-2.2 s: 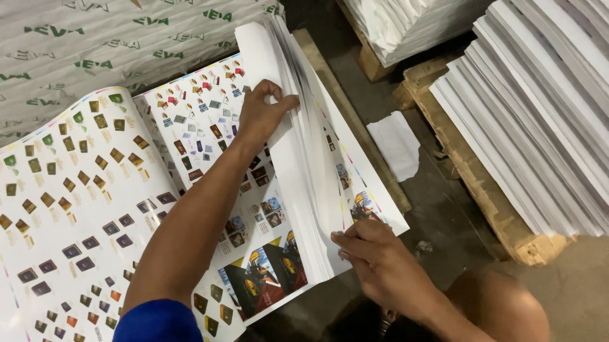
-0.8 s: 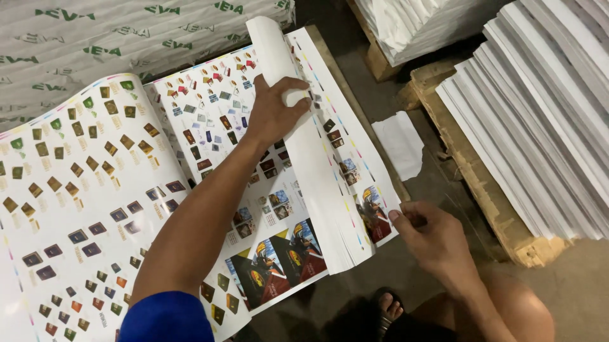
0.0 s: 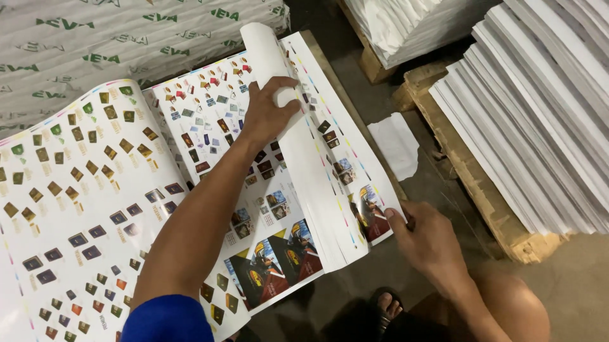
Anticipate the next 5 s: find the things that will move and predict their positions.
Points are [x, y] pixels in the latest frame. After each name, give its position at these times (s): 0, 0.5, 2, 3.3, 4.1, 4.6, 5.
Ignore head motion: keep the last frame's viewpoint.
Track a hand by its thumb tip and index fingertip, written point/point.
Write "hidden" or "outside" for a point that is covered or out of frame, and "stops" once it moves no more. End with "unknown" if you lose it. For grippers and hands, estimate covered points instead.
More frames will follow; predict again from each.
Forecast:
left hand: [296, 105]/[295, 84] [293, 103]/[300, 93] [301, 94]/[276, 111] [295, 104]/[275, 88] [296, 82]/[283, 109] [305, 94]/[281, 109] [303, 95]/[283, 108]
right hand: [389, 218]/[392, 215] [373, 234]/[366, 211] [370, 252]/[351, 235] [359, 249]/[352, 227] [360, 245]/[350, 227] stops

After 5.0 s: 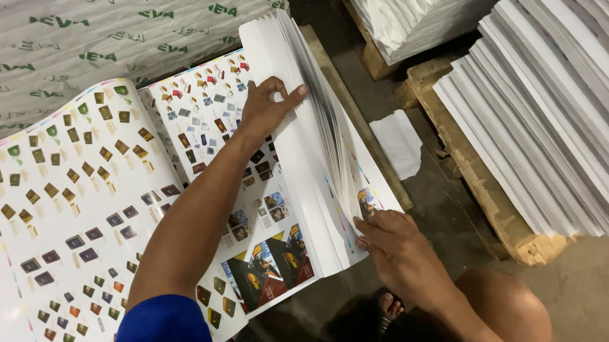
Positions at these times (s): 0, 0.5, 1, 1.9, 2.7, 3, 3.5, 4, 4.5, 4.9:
bunch of large printed sheets: [301, 157] [302, 159] [301, 157] [301, 160] [307, 157] [302, 150] [121, 208] [86, 222] stops
glossy printed sheets with colorful pictures: hidden hidden hidden hidden hidden hidden [288, 163] [280, 170] [290, 176] [286, 174]
left hand: [305, 92]/[284, 106] [297, 102]/[280, 94] [281, 81]/[290, 97] [306, 91]/[278, 106] [303, 106]/[274, 77] [291, 101]/[273, 80] [34, 174]/[13, 145] outside [299, 126]/[297, 124] [296, 138]/[294, 126]
right hand: [364, 245]/[354, 226] [359, 245]/[354, 225] [372, 248]/[358, 230] [368, 253]/[353, 235] [362, 244]/[356, 223] [378, 216]/[378, 214] [390, 227]/[394, 221] [388, 216]/[392, 212] [396, 214]/[397, 206] [398, 217]/[402, 215]

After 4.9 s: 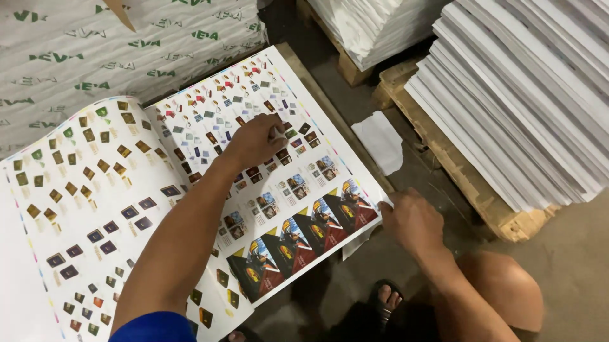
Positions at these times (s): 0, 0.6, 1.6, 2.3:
left hand: [283, 142]/[281, 131] [291, 140]/[285, 129] [289, 123]/[284, 129] [288, 127]/[284, 129]
right hand: [383, 207]/[389, 206] [386, 205]/[397, 212] [379, 210]/[387, 211] [361, 215]/[364, 199]

